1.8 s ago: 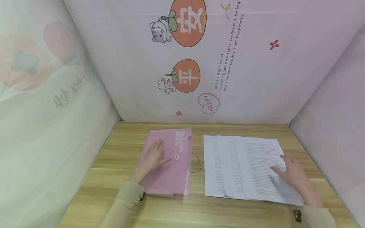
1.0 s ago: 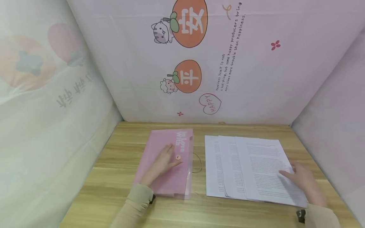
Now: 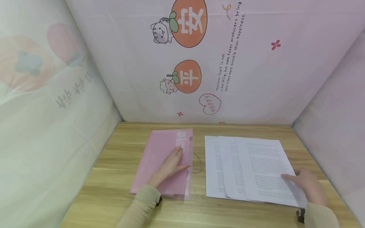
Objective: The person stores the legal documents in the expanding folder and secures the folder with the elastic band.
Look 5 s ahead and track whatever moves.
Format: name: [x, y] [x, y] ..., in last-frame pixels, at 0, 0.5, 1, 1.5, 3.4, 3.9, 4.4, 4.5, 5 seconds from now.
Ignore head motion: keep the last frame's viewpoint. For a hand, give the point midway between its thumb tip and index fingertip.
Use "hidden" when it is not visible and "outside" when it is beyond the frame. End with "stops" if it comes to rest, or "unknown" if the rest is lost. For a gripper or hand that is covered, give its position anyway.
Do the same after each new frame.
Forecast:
stapled set of white printed documents: [270, 170] [270, 170] [270, 169] [269, 169] hidden [269, 165] [261, 162] [257, 161] [241, 156]

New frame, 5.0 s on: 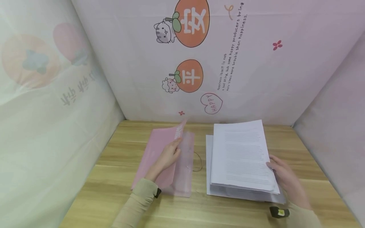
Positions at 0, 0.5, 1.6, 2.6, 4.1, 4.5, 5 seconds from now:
stapled set of white printed documents: [241, 155] [226, 153] [212, 152] [202, 154] [194, 154] [190, 155] [190, 156]
right hand: [270, 158] [253, 155] [238, 152] [228, 153] [216, 151] [213, 151] [214, 155]

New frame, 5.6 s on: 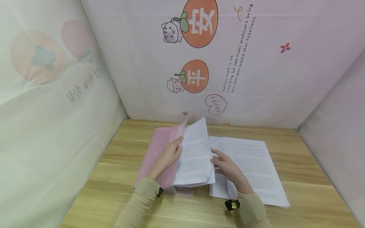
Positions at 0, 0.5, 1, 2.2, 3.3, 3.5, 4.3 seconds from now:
right hand: [214, 154] [213, 154] [209, 156] [210, 162] [206, 161] [205, 161] [201, 159]

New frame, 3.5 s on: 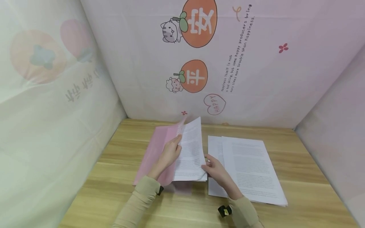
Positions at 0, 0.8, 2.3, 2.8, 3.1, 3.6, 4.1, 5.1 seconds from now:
right hand: [204, 160] [200, 158] [204, 155] [202, 154] [202, 155] [204, 155] [202, 155] [195, 156]

